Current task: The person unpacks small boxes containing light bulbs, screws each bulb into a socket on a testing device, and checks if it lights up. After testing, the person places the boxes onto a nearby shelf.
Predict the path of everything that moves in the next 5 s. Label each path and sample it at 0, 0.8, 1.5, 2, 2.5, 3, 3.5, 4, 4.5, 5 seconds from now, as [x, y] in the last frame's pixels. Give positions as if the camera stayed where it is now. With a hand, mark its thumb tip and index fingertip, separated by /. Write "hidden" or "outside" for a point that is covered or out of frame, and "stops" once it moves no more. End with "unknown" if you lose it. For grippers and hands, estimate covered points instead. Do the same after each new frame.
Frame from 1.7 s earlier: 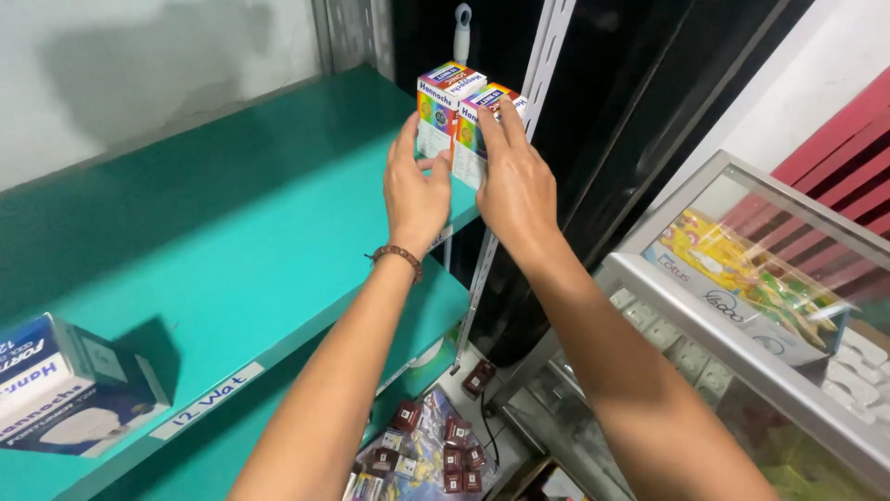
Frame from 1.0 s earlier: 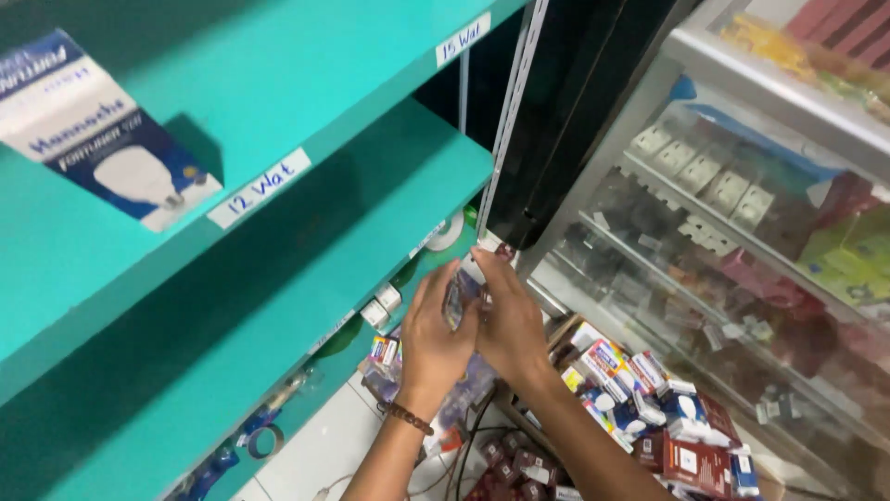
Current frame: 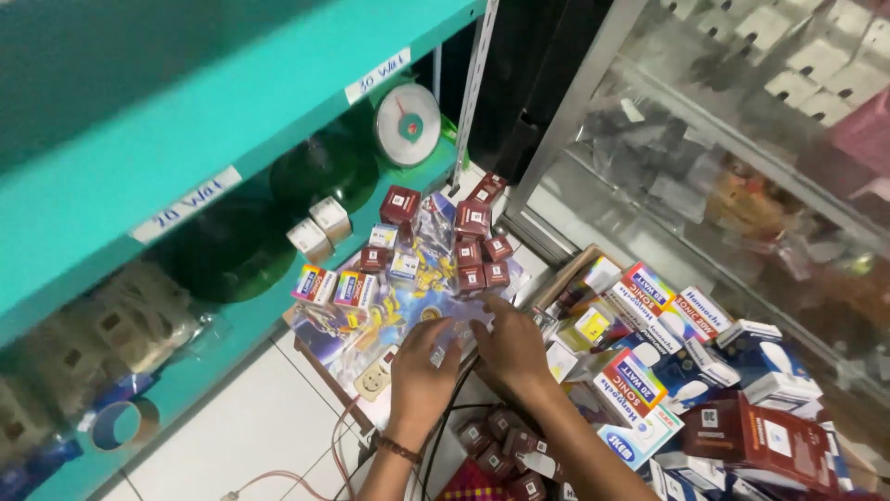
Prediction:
small maroon 5-watt bulb box: [471, 280] [467, 281] [471, 298] [495, 336] [476, 355] [482, 353] [483, 373] [490, 377] [488, 372] [462, 372]
left hand: [457, 340]/[453, 318] [478, 353]/[475, 333] [473, 353]/[472, 335] [492, 375]/[471, 334] [481, 379]/[461, 327] [490, 392]/[459, 329] [482, 407]/[469, 332] [478, 399]/[480, 345] [476, 391]/[479, 345] [461, 398]/[468, 343]
right hand: [477, 322]/[475, 298] [450, 294]/[471, 283] [476, 320]/[477, 298] [478, 349]/[506, 320] [494, 370]/[490, 341] [479, 382]/[495, 337] [480, 404]/[488, 361] [497, 394]/[497, 366] [486, 387]/[489, 355] [516, 347]/[505, 321]

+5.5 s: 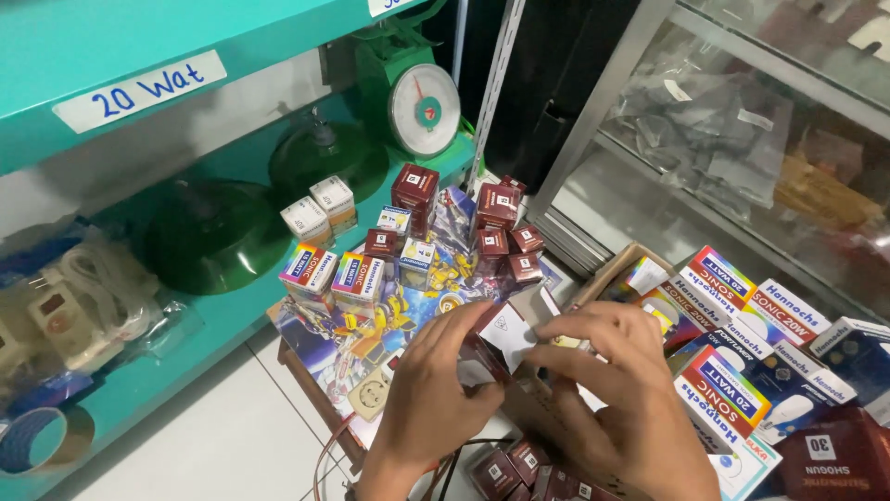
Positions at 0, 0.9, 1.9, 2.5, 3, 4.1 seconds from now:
small maroon 5-watt bulb box: [494, 351] [512, 352] [543, 349] [469, 327] [369, 326] [344, 344]
white LED light bulb: hidden [501, 341] hidden [517, 328] [513, 322] [496, 298]
left hand: [492, 383]/[490, 303] [491, 386]/[495, 311] [529, 382]/[534, 316] [471, 358]/[461, 298] [387, 349]/[345, 314] [425, 357]/[405, 331]
right hand: [551, 374]/[529, 359] [567, 370]/[535, 363] [564, 378]/[570, 377] [543, 337]/[557, 317] [551, 282]/[523, 292] [488, 327]/[504, 282]

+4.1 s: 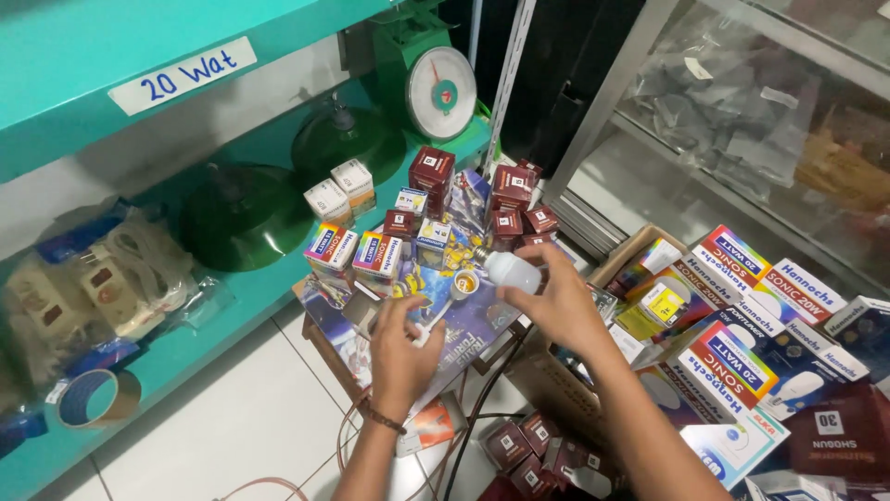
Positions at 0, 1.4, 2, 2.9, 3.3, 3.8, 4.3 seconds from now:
white LED light bulb: [509, 271] [477, 271] stops
left hand: [440, 328]/[422, 303] [475, 300]/[467, 279] stops
right hand: [501, 298]/[517, 257] [473, 289]/[472, 254] [477, 285]/[472, 255] [471, 278]/[477, 249] [469, 278]/[487, 256] [463, 279]/[489, 253] [487, 289]/[473, 254]

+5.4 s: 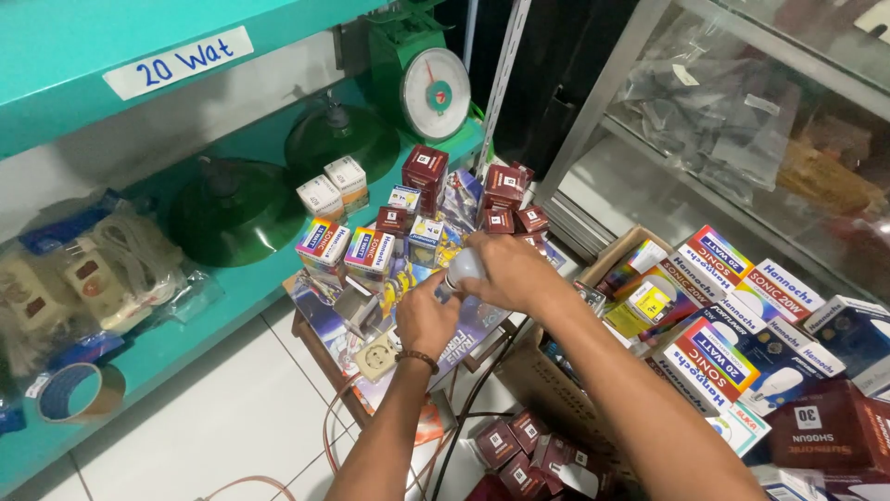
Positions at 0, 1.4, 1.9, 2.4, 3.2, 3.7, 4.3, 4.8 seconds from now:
left hand: [457, 295]/[448, 276] [416, 371]/[400, 329] [421, 369]/[401, 330] [420, 371]/[401, 329] [423, 379]/[399, 330] [422, 378]/[398, 330] [421, 375]/[396, 328] [460, 312]/[438, 274]
right hand: [465, 286]/[468, 252] [439, 297]/[449, 286] [438, 295]/[444, 283] [438, 295]/[444, 284] [444, 301]/[450, 300] [444, 296]/[448, 301] [441, 289]/[479, 246] [450, 285]/[471, 262]

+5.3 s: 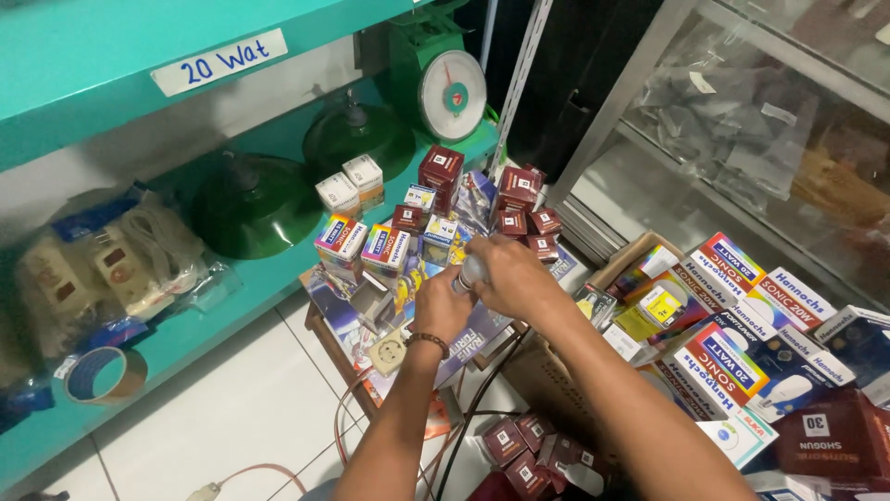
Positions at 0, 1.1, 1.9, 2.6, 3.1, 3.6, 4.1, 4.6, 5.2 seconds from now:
small maroon 5-watt bulb box: [371, 299] [371, 299] [371, 299] [356, 303] [343, 313] [360, 309] [365, 306] stops
white LED light bulb: [473, 270] [472, 267] [470, 264] [425, 269] [363, 297] [373, 300] [371, 304] [371, 306] hidden
left hand: [479, 288]/[471, 277] [468, 283]/[467, 275] [474, 286]/[466, 272] [369, 303]/[347, 289] [350, 318]/[353, 308] [351, 306]/[350, 305] [352, 305]/[349, 300] [359, 307]/[356, 300] [366, 314]/[362, 306]
right hand: [473, 286]/[469, 253] [464, 287]/[468, 247] [475, 282]/[465, 253] [420, 280]/[427, 244] [365, 294]/[372, 269] [371, 317]/[374, 285] [370, 321]/[370, 295] [369, 320]/[369, 301] [381, 313]/[394, 262]

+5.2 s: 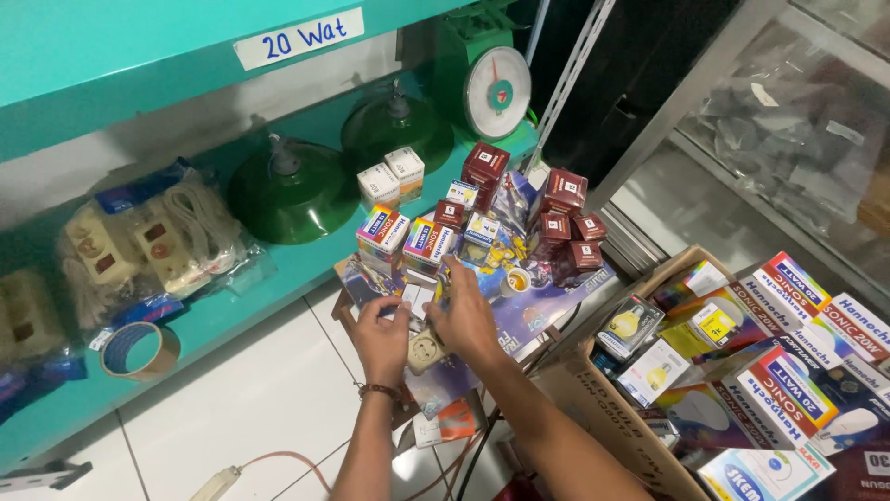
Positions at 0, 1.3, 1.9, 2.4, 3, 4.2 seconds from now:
small maroon 5-watt bulb box: [410, 301] [413, 297] [414, 295] [410, 274] [427, 213] hidden
left hand: [407, 307]/[402, 300] [397, 308]/[401, 295] [397, 307]/[398, 295] [399, 318]/[391, 278] [400, 301]/[388, 219] unknown
right hand: [427, 309]/[443, 256] [413, 324]/[406, 297] [422, 321]/[423, 277] [423, 296]/[440, 244] [443, 255]/[457, 194] unknown

